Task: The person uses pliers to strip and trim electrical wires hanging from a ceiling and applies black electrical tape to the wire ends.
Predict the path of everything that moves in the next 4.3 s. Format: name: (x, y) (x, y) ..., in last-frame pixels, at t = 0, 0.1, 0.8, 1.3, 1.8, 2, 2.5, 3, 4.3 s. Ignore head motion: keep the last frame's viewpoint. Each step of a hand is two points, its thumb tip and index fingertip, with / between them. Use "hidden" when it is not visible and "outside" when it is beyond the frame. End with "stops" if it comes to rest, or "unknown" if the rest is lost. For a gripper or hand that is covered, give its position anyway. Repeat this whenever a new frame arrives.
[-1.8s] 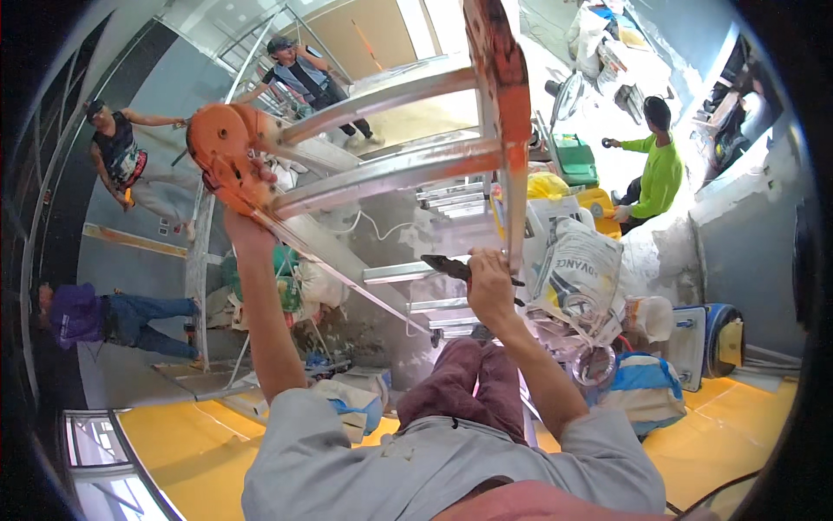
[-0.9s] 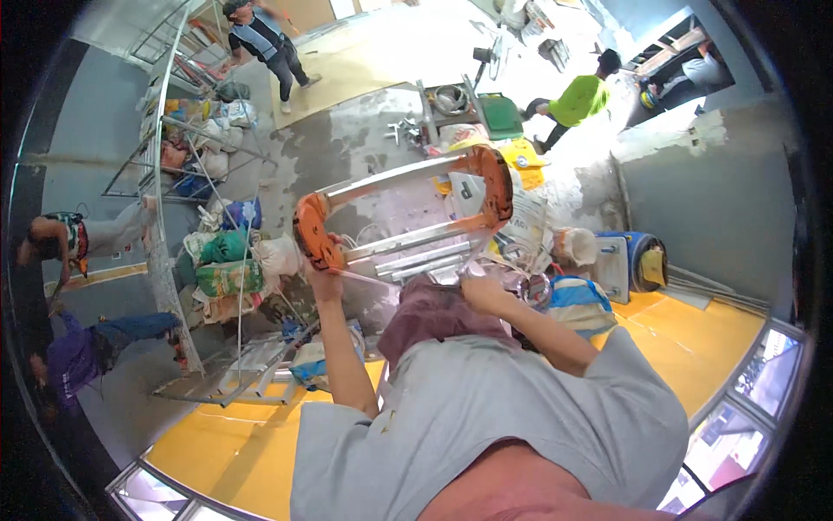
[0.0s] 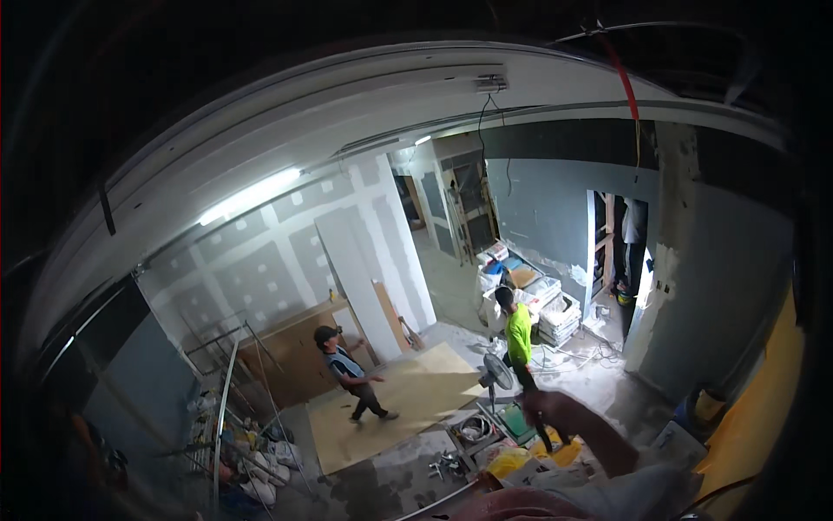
red-handled pliers: (535, 414) (547, 272) hidden hidden hidden hidden hidden hidden hidden
grey electrical cable: hidden hidden hidden (195, 377) (439, 342) (443, 341) (465, 317) (477, 329) (499, 331)
thin electrical lead wire: (504, 130) (504, 130) (504, 130) (504, 130) (504, 130) (504, 130) (515, 166) (519, 159) (516, 167)
left hand: (382, 483)/(386, 476) (390, 471)/(394, 466) (373, 489)/(372, 485) (289, 451)/(279, 442) (435, 280)/(436, 278) (463, 244)/(462, 244) (497, 205)/(495, 205) (516, 204)/(513, 202) (512, 215)/(524, 228)
right hand: (527, 403)/(523, 409) (545, 308)/(533, 299) unknown

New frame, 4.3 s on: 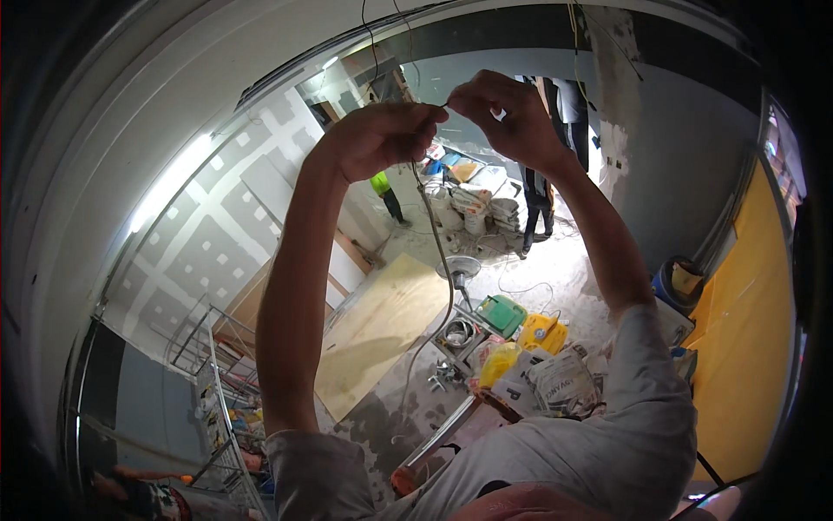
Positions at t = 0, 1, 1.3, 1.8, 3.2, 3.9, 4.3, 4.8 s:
grey electrical cable: (440, 247) (406, 274) (412, 276) (405, 281) (393, 249) (404, 241) (406, 243) (409, 236)
thin electrical lead wire: (411, 46) (413, 57) (414, 62) (412, 66) (411, 44) (415, 39) (417, 40) (421, 33)
left hand: (421, 104)/(441, 116) (417, 156)/(419, 152) (420, 154)/(423, 153) (417, 154)/(416, 150) (403, 100)/(401, 94) (416, 90)/(418, 83) (419, 94)/(425, 85) (426, 85)/(432, 78)
right hand: (463, 105)/(458, 102) (444, 160)/(440, 121) (456, 147)/(451, 130) (453, 156)/(458, 153) (422, 98)/(428, 92) (429, 99)/(451, 85) (433, 100)/(438, 80) (441, 92)/(444, 75)

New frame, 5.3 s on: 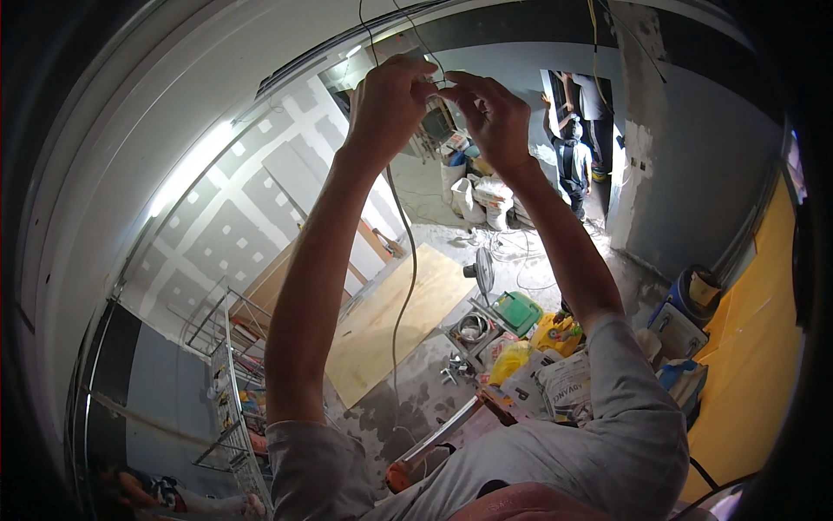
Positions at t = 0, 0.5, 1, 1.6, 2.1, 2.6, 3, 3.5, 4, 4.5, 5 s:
thin electrical lead wire: (420, 35) (419, 37) (421, 35) (409, 38) (411, 29) (403, 31) stops
left hand: (431, 84)/(436, 73) (428, 84)/(426, 76) (431, 83)/(431, 75) (428, 88)/(427, 80) (429, 82)/(437, 56) (422, 79)/(422, 73) (412, 79)/(420, 76) (425, 78)/(428, 77) (431, 78)/(433, 80) stops
right hand: (453, 94)/(454, 78) (448, 94)/(452, 78) (452, 90)/(455, 76) (441, 83)/(446, 92) (443, 70)/(445, 82) (441, 71)/(442, 79) (441, 68)/(444, 78) (439, 71)/(442, 77) (435, 73)/(445, 81) (443, 79)/(452, 79) (448, 80)/(437, 66)

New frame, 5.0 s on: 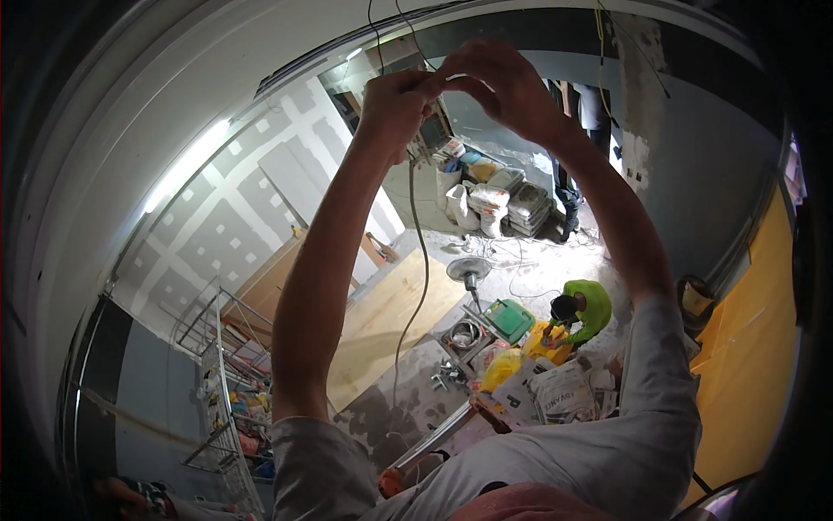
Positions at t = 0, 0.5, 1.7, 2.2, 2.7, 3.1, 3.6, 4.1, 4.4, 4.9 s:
thin electrical lead wire: (414, 34) (416, 36) (414, 47) stops
left hand: (442, 83)/(444, 84) (431, 84)/(434, 83) (437, 97)/(437, 91) (437, 93)/(438, 89) (437, 96)/(438, 90) (428, 96)/(429, 88) stops
right hand: (457, 88)/(447, 73) (444, 81)/(440, 76) (445, 96)/(447, 96) (458, 99)/(453, 86) (451, 95)/(450, 87) (441, 98)/(440, 95) (441, 101)/(441, 90) (438, 103)/(441, 91) (437, 95)/(442, 106) (445, 101)/(437, 87)

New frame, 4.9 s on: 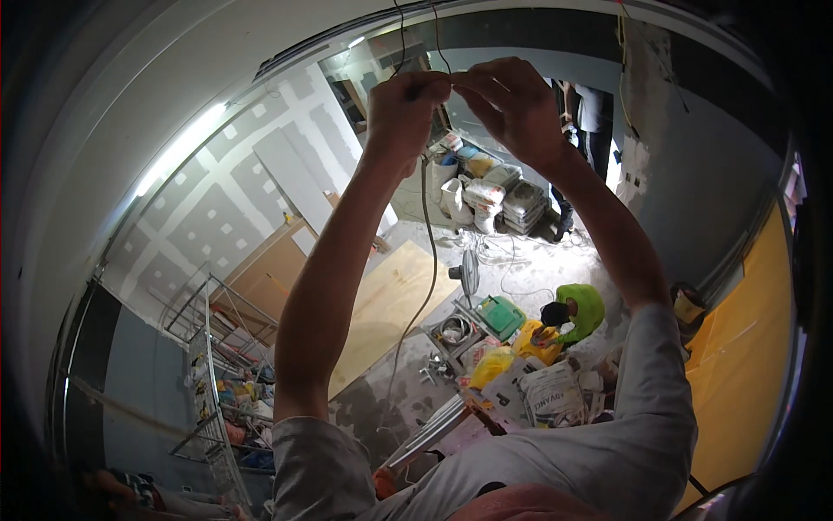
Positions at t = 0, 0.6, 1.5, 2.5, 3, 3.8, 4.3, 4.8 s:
grey electrical cable: (433, 246) (427, 245) (431, 244) (432, 245) (433, 245) (418, 270) (439, 259) (433, 286)
thin electrical lead wire: (437, 36) (442, 42) (440, 34) (437, 36) (444, 40) (422, 48) (442, 2) (434, 10)
right hand: (468, 95)/(462, 78) (461, 91)/(466, 96) (465, 93)/(464, 78) (472, 100)/(464, 82) (461, 88)/(464, 87) (582, 250)/(570, 252) (566, 381)/(568, 374) unknown

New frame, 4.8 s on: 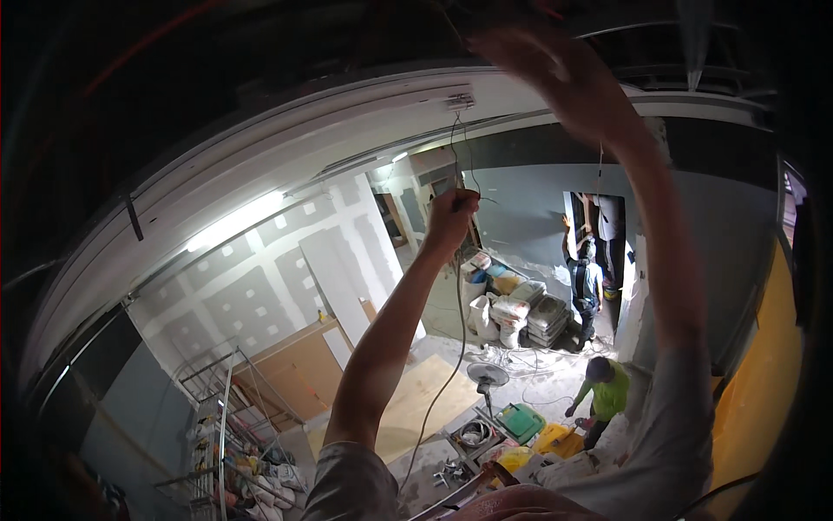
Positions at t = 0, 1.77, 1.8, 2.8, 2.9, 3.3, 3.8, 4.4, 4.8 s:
grey electrical cable: (463, 332) (451, 326) (451, 325) (459, 323) (459, 323) (460, 324) (456, 322) (449, 322) (446, 323)
right hand: (495, 77)/(477, 52) (420, 76)/(418, 61) (441, 76)/(437, 59) (522, 268)/(520, 254) (522, 268)/(520, 253) (522, 265)/(520, 252) (524, 262)/(520, 259) (524, 251)/(516, 268) (529, 243)/(521, 263)

